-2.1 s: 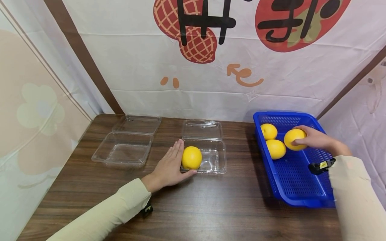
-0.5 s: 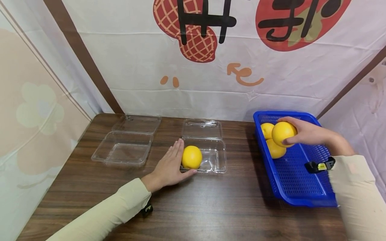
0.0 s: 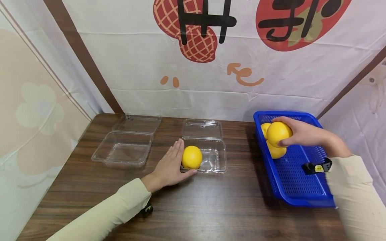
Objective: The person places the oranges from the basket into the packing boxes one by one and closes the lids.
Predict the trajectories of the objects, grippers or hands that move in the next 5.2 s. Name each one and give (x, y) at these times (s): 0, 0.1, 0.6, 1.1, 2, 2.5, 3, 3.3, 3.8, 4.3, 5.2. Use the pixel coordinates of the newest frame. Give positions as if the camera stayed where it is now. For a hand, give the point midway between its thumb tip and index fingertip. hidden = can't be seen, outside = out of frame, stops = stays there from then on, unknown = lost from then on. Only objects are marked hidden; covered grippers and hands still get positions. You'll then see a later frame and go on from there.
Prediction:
orange: (279, 134) (277, 134) (269, 137) (259, 139) (244, 144) (236, 148) (232, 150) (230, 150) (221, 152) (214, 153) (211, 157)
right hand: (265, 133) (264, 133) (255, 136) (247, 139) (232, 143) (224, 146) (220, 149) (218, 149) (210, 151) (203, 152) (200, 156)

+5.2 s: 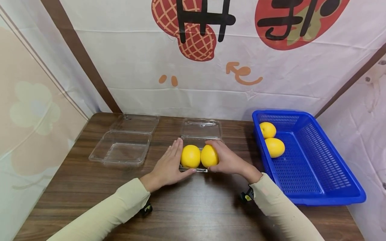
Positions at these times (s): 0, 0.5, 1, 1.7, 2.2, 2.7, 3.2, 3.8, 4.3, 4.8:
right hand: (199, 156) (199, 157) (199, 157) (199, 154) (199, 154) (199, 154) (201, 145) (214, 133) (216, 135) (214, 138)

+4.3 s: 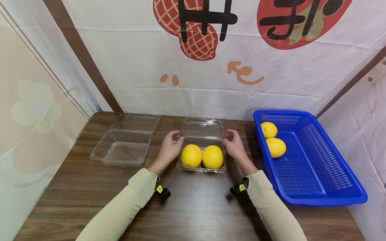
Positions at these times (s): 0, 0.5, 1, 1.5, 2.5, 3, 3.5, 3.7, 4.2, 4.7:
left hand: (174, 135) (174, 135) (175, 136) (175, 135) (177, 131) (172, 126) (171, 123) (171, 120) (172, 119) (173, 126)
right hand: (217, 135) (215, 138) (215, 138) (215, 137) (215, 133) (217, 128) (220, 126) (221, 125) (224, 124) (223, 127)

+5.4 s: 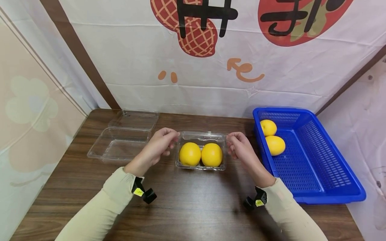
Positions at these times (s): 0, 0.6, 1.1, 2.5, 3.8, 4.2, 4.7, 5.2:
left hand: (170, 135) (170, 144) (169, 152) (173, 166) stops
right hand: (220, 137) (220, 145) (219, 152) (216, 169) stops

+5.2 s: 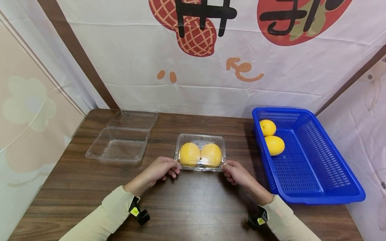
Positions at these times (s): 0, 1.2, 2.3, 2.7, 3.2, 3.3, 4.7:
orange: (211, 155) (211, 154) (217, 147) (220, 143) (226, 139) (226, 138) (234, 128)
clear plastic clamshell box: (201, 152) (201, 151) (207, 144) (210, 140) (215, 136) (216, 135) (225, 125)
orange: (189, 154) (189, 153) (196, 146) (200, 141) (206, 137) (207, 137) (215, 126)
left hand: (172, 167) (172, 166) (180, 157) (185, 152) (191, 147) (192, 147) (201, 134)
right hand: (216, 170) (216, 169) (219, 159) (223, 155) (228, 150) (229, 149) (235, 137)

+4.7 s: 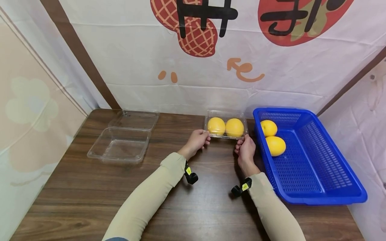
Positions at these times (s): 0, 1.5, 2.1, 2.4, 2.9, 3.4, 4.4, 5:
left hand: (202, 134) (198, 132) (195, 130) (194, 129) (192, 126) (189, 128) (158, 128) (139, 127)

